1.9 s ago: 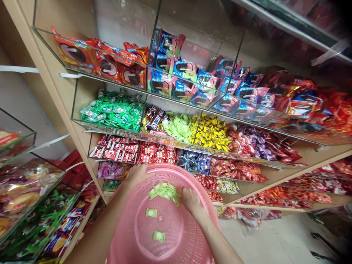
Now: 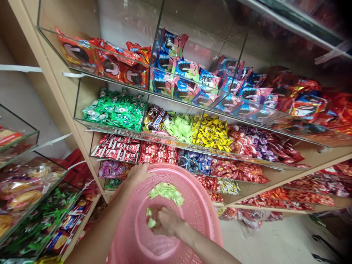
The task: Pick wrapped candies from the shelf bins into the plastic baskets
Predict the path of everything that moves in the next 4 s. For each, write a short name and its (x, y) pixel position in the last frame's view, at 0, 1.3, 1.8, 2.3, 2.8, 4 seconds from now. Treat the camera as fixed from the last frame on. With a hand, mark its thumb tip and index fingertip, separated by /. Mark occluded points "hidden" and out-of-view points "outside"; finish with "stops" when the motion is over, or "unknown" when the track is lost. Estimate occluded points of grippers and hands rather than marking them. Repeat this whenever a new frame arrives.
pink plastic basket: (164, 223) (164, 220) (164, 220) (164, 220) (165, 220) (166, 210)

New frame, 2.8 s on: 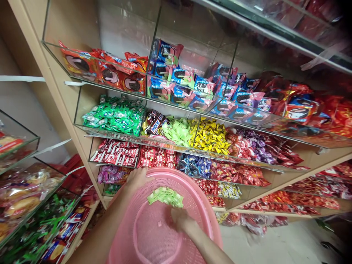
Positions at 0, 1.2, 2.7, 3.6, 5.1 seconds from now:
pink plastic basket: (164, 227) (165, 216) (165, 214) (165, 222) (165, 224)
light green wrapped candy: hidden hidden (178, 138) (174, 151) hidden
right hand: (173, 218)/(171, 216) (177, 135)/(177, 136) (184, 133)/(179, 135) (183, 148)/(182, 150) unknown

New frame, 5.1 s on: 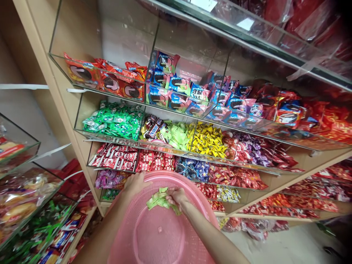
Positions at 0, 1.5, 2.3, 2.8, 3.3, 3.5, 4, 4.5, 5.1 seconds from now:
pink plastic basket: (163, 230) (163, 230) (163, 231) (163, 231) (164, 230) (163, 229) (163, 230) (163, 228) (164, 222)

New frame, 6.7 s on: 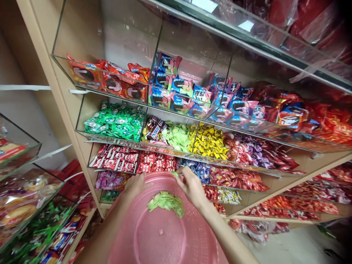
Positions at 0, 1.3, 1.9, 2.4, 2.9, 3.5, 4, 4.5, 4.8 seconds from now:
light green wrapped candy: hidden hidden hidden hidden hidden hidden (178, 137) (177, 146) (161, 192)
right hand: (177, 177)/(176, 176) (176, 195)/(174, 193) (178, 196)/(176, 197) unknown

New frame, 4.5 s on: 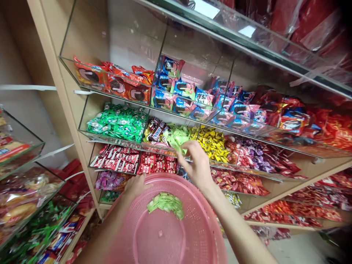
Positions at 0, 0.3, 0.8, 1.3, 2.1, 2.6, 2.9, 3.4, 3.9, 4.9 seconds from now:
light green wrapped candy: (179, 148) (162, 194) hidden hidden hidden hidden hidden hidden hidden hidden
right hand: (180, 155)/(178, 152) (162, 194)/(163, 194) (154, 198)/(156, 200) (152, 202)/(152, 204) (154, 202)/(154, 202) (156, 204)/(155, 202) (156, 213)/(156, 215) (157, 213)/(157, 215) (156, 208)/(155, 211) (156, 204)/(155, 208)

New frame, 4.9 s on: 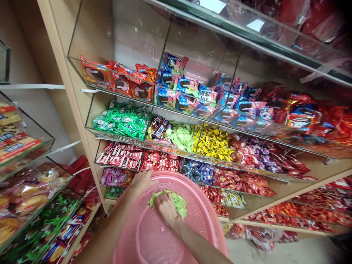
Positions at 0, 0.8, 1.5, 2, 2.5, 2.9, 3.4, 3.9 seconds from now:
right hand: (159, 200)/(158, 203) (149, 210)/(150, 211) (151, 209)/(148, 208) (153, 201)/(153, 201) (157, 200)/(155, 196) (157, 200)/(155, 196) (161, 198)/(159, 191) (164, 188)/(165, 186)

